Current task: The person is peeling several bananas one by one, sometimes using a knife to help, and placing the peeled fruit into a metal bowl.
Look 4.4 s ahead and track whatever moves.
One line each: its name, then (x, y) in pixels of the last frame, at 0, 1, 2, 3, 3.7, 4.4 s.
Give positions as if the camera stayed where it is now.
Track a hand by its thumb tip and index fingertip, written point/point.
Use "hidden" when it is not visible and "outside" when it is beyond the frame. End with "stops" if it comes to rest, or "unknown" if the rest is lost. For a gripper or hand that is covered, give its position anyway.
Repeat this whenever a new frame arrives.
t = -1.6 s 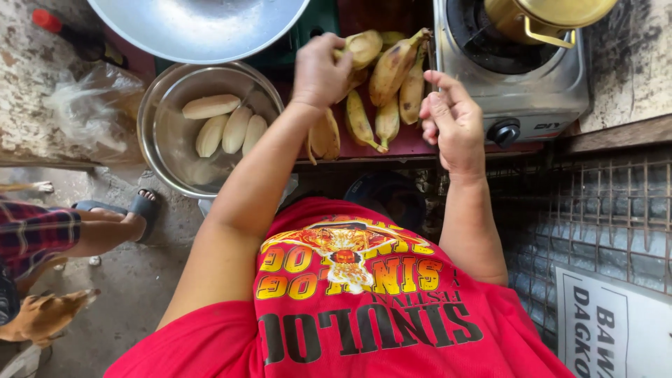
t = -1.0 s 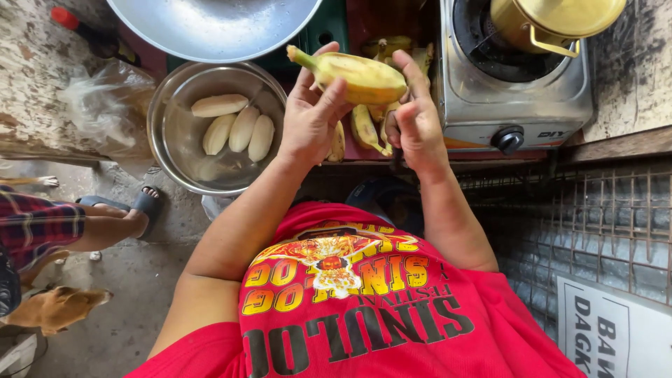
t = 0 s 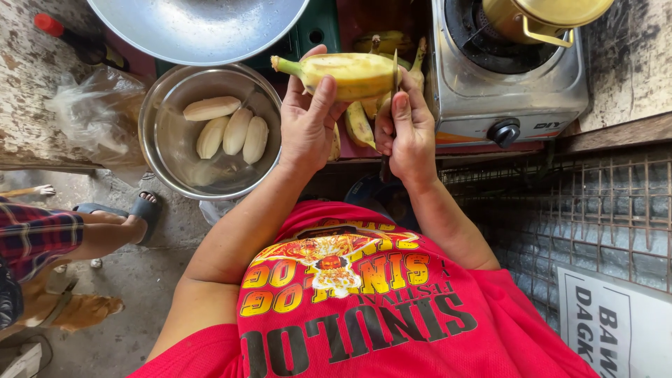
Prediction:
small kitchen knife: (395, 89) (350, 129) (360, 122) (364, 111) (372, 116) hidden
plump yellow-green banana: (349, 77) (320, 79) (334, 86) (339, 94) (346, 102) (361, 88)
left hand: (331, 83)/(322, 50) (274, 50)/(324, 50) (320, 72)/(328, 55) (316, 62)/(330, 79) (333, 70)/(341, 81) (379, 115)/(347, 68)
right hand: (401, 96)/(394, 71) (355, 139)/(351, 102) (362, 106)/(363, 108) (358, 126)/(348, 92) (353, 137)/(346, 79) (381, 93)/(372, 86)

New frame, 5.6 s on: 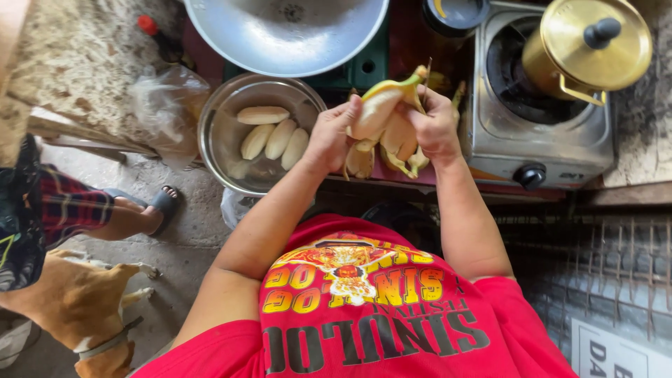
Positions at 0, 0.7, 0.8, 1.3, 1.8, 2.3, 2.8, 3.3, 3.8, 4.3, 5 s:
small kitchen knife: (426, 89) (427, 92) (427, 93) (442, 108) (441, 100) (482, 61) (397, 119) (407, 128) (419, 141) (420, 138) (420, 146)
plump yellow-green banana: (376, 111) (370, 110) (369, 114) (378, 123) (334, 131) (272, 122) (267, 134) stops
yellow-green banana peel: (400, 134) (403, 136) (401, 139) (402, 148) (397, 132) (445, 87) stops
left hand: (359, 96)/(370, 104) (390, 128)/(368, 97) (390, 134)/(367, 99) (394, 140)/(378, 110) (334, 132)/(344, 122) (277, 131)/(264, 114) (335, 157)/(315, 132) (381, 103)/(386, 112) (377, 109)/(381, 93) (380, 113)/(380, 83) (366, 97)/(396, 89)
right hand: (394, 104)/(396, 100) (387, 109)/(391, 98) (381, 116)/(387, 98) (396, 123)/(400, 109) (400, 114)/(405, 107) (432, 86)/(454, 74) (384, 114)/(392, 92) (392, 155)/(417, 107) (425, 147)/(423, 122) (424, 146)/(429, 113) (430, 150)/(418, 132)

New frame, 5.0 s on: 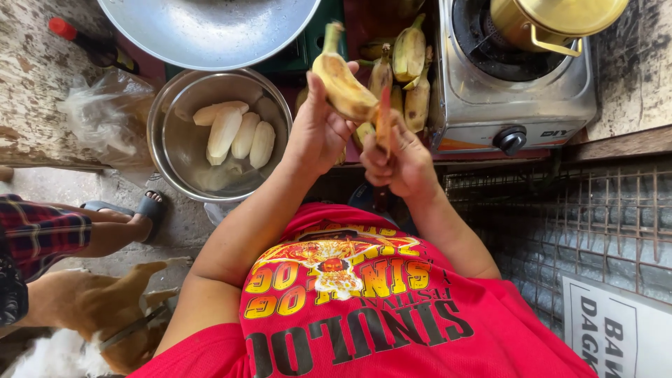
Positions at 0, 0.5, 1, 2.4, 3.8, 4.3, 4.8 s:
small kitchen knife: (383, 128) (362, 136) (365, 134) (368, 122) (386, 66) (385, 66) (376, 75)
brown-spotted yellow banana: (344, 88) (343, 92) (336, 89) (338, 94) (330, 111) (326, 102) (326, 104)
left hand: (314, 82)/(351, 66) (312, 69)/(342, 67) (331, 91)/(328, 71) (336, 79)/(333, 86) (315, 87)/(334, 95) (356, 119)/(317, 85) (350, 118)/(317, 86)
right hand: (394, 132)/(379, 112) (368, 145)/(368, 111) (365, 124)/(362, 112) (358, 122)/(347, 96) (349, 92)/(345, 78) (340, 94)/(345, 82) (338, 94)/(342, 91)

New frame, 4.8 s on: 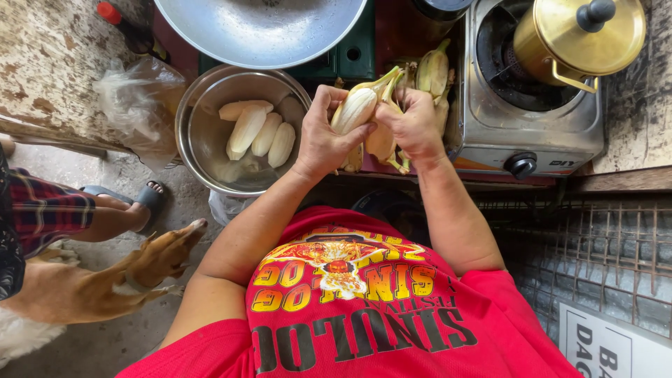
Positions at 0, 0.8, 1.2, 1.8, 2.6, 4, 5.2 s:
small kitchen knife: (404, 89) (392, 78) (392, 75) (451, 30) (413, 56) (417, 118) (433, 122)
brown-spotted yellow banana: (355, 111) (327, 123) (308, 112) (293, 121) (312, 129) (280, 129) (280, 129)
curved yellow banana: hidden hidden hidden (376, 138) (376, 138) (392, 131) (382, 94)
brown-spotted banana peel: (383, 131) (363, 120) (350, 112) (414, 53) (401, 52) stops
thin strip of banana peel: hidden hidden hidden (314, 136) (387, 52) (394, 74) (394, 74)
left hand: (376, 127)/(346, 94) (333, 119)/(334, 111) (279, 102)/(315, 93) (267, 92)/(309, 106) (300, 93)/(332, 111) (376, 150)/(388, 109) (354, 75)/(367, 77)
right hand: (366, 103)/(370, 101) (345, 110)/(349, 93) (344, 99)/(345, 87) (400, 48)/(444, 20) (394, 72)/(413, 52) (397, 135)/(407, 129) (437, 129)/(426, 99)

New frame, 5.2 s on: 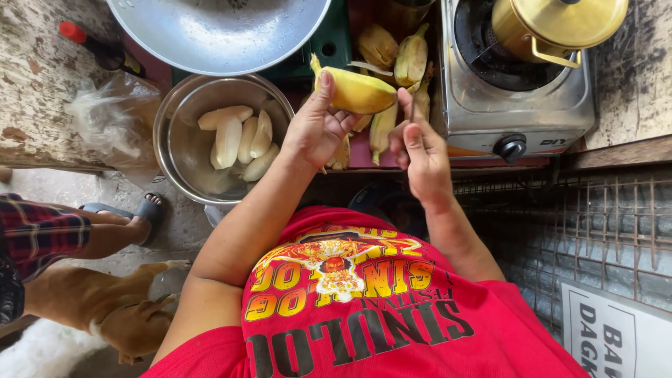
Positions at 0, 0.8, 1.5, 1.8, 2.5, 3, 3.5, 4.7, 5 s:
small kitchen knife: (411, 118) (402, 105) (353, 141) (348, 143) (362, 131) (367, 120) hidden (401, 109) (417, 97)
curved yellow banana: (357, 92) (358, 101) (326, 102) (324, 102) (330, 96) (343, 107) (339, 98) (366, 117) (370, 108)
left hand: (324, 76)/(342, 76) (345, 102)/(340, 81) (282, 67)/(330, 76) (279, 69)/(329, 73) (302, 91)/(324, 74) (346, 124)/(343, 89) (316, 76)/(329, 84) (373, 113)/(361, 114) (382, 133)/(356, 84)
right hand: (413, 126)/(403, 94) (413, 111)/(401, 89) (365, 154)/(361, 118) (359, 156)/(356, 123) (356, 134)/(356, 118) (372, 114)/(370, 116) (345, 155)/(348, 103) (377, 104)/(382, 124) (391, 96)/(389, 104)

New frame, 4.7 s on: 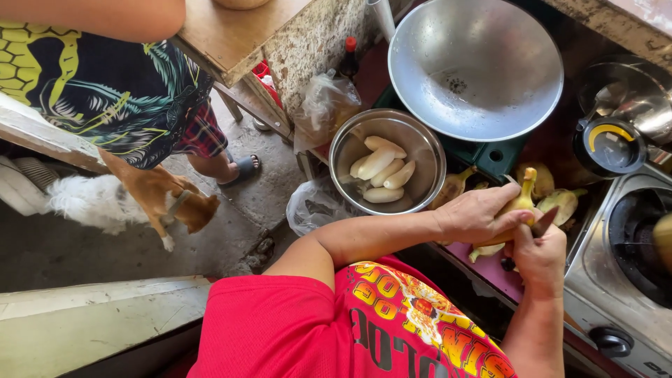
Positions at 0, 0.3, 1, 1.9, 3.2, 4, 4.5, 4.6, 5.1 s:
small kitchen knife: (539, 229) (559, 229) hidden (570, 192) (552, 246) (540, 243) (517, 249) (526, 243) (501, 243)
curved yellow banana: (514, 213) (520, 209) (491, 198) (452, 167) (403, 169) stops
yellow banana with dark patch: (487, 248) (487, 248) hidden hidden (510, 207) (512, 203) (508, 198) (509, 191) (498, 199)
yellow banana peel: hidden hidden (515, 218) (540, 216) (566, 227) stops
left hand: (528, 214)/(507, 209) (521, 233)/(515, 187) (486, 173)/(485, 197) (453, 178)/(458, 165) (506, 195)/(506, 193) (501, 200)/(506, 184) (499, 164)/(513, 188) (498, 164)/(510, 181) (500, 163)/(513, 201)
right hand: (521, 212)/(512, 229) (535, 214)/(529, 219) (511, 202)/(520, 198) (547, 195)/(561, 195) (566, 253)/(552, 244) (544, 244)/(557, 225) (529, 248)/(507, 236) (538, 247)/(527, 225) (507, 255)/(504, 223)

